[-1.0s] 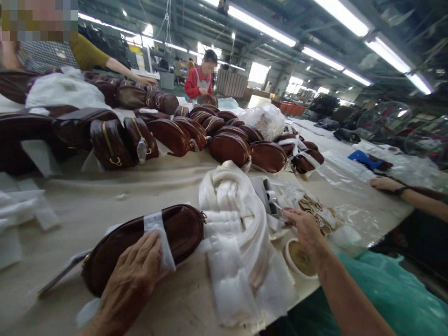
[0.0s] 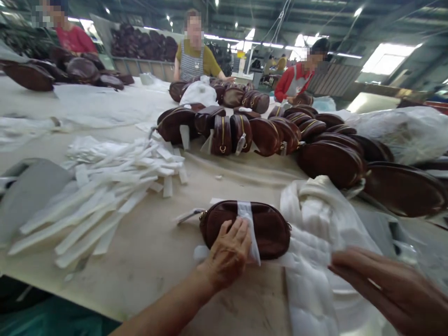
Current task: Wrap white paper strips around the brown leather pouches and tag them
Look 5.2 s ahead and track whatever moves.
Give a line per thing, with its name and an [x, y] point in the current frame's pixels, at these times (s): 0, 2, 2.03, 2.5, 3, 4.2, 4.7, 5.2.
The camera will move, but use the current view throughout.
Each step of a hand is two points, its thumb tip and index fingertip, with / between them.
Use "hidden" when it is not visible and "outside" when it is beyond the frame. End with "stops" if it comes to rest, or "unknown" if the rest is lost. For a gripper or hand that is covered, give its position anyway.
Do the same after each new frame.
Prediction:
brown oval leather pouch: [245, 231] [245, 231] [245, 231] [245, 231] hidden [231, 232] [238, 231] [233, 231]
brown hang tag with string: hidden hidden hidden hidden outside [234, 260] [228, 234] [226, 227]
wide white paper wrap: [247, 227] [247, 227] [247, 227] [247, 227] hidden [234, 226] [241, 248] [227, 241]

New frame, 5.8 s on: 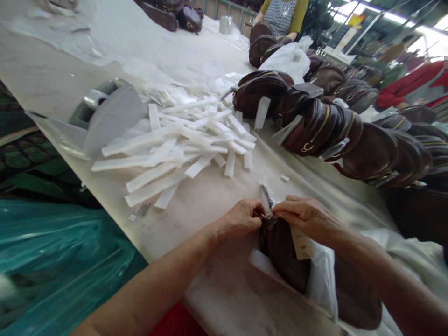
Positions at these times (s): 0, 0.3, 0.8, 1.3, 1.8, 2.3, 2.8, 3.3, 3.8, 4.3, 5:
brown hang tag with string: [302, 243] [302, 243] hidden hidden hidden hidden [275, 229] [262, 227] [276, 219] [279, 211] [285, 210]
wide white paper wrap: [322, 278] [321, 276] [307, 275] stops
left hand: [257, 223]/[265, 220] [256, 221]/[259, 219] [246, 207]/[247, 211] [246, 204]/[246, 206] [253, 202]/[251, 201] [256, 204]/[256, 206] [251, 193]/[252, 196] [252, 192]/[251, 193] [249, 189]/[252, 187] [252, 199]/[256, 193] [252, 209]/[248, 211]
right hand: [276, 212]/[272, 218] [271, 213]/[266, 220] [262, 209]/[257, 211] [259, 210]/[256, 214] [262, 206]/[261, 212] [261, 207]/[261, 212] [266, 209]/[265, 211] [273, 246]/[254, 222] [274, 220]/[263, 214] [283, 209]/[275, 207] [290, 210]/[283, 208]

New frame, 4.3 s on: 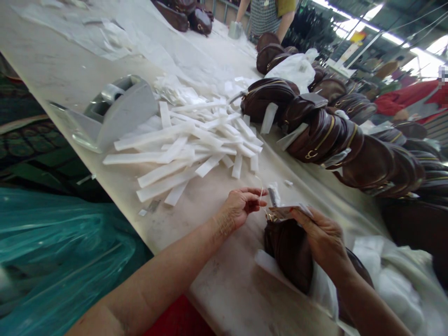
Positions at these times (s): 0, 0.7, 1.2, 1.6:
brown hang tag with string: [287, 213] [293, 212] [288, 212] [277, 197]
left hand: [260, 200]/[264, 195] [260, 210]/[256, 212] [258, 195]/[265, 192] [281, 207]/[279, 192]
right hand: [291, 211]/[283, 209] [297, 213]/[290, 210] [290, 212]/[284, 210] [277, 203]/[272, 209]

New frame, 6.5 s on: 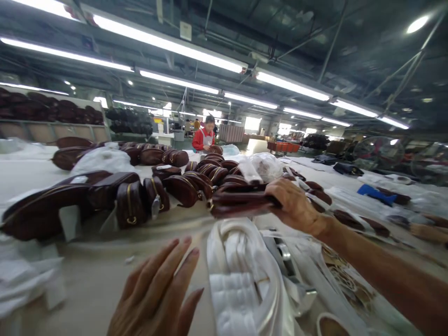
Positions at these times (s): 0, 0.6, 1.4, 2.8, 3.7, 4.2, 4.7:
brown oval leather pouch: [246, 201] outside outside outside outside outside outside
wide white paper wrap: [267, 222] hidden outside outside hidden hidden hidden
right hand: [265, 201]/[265, 200] outside outside outside [133, 319]/[140, 310] outside [105, 274]/[122, 255]

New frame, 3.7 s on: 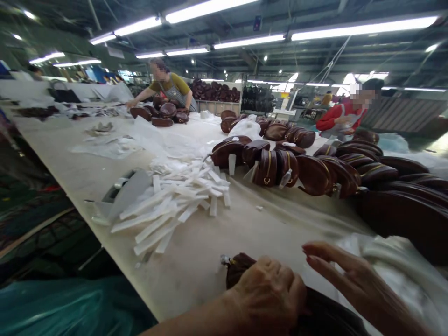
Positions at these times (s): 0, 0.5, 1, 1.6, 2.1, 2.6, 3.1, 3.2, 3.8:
brown oval leather pouch: [294, 303] [282, 292] [273, 283] [296, 312] [300, 309] outside [306, 310] [313, 316] [297, 292]
narrow white paper strip: hidden hidden [251, 201] [299, 284] [301, 288] [359, 325] [308, 290] [313, 293] [302, 257]
right hand: [306, 258]/[299, 253] [219, 209]/[213, 202] [280, 209]/[284, 202] [365, 327]/[353, 317] [369, 333]/[354, 323] outside unknown

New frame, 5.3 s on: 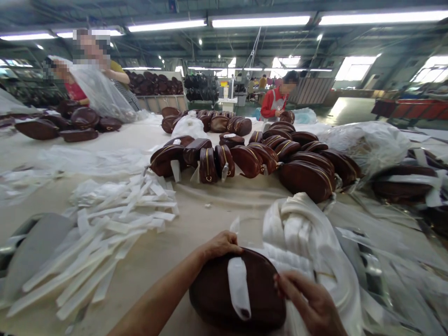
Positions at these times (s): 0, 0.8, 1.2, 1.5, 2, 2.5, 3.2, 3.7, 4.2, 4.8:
brown oval leather pouch: [238, 291] [237, 287] [235, 286] [235, 287] [238, 262] [239, 262] [236, 257] [234, 258] [236, 253] [236, 253]
wide white paper wrap: [239, 285] [240, 268] [236, 277] [234, 281] [235, 258] [237, 260] [238, 262] [242, 269] [241, 273] [238, 285]
left hand: [242, 253]/[236, 251] [239, 247]/[233, 244] [238, 246]/[234, 244] [233, 248]/[235, 245] [238, 231]/[234, 232] [235, 234]/[233, 233] [226, 274]/[240, 262] [229, 283]/[237, 279] [223, 288]/[237, 282] [222, 285]/[237, 278]
right hand: [273, 265]/[266, 271] [236, 242]/[235, 244] [235, 263]/[234, 267] [237, 274]/[228, 275] [240, 269]/[231, 268] [236, 291]/[229, 278] [235, 292]/[231, 280] [244, 296]/[234, 288] [249, 294]/[233, 287] [248, 291]/[233, 284]

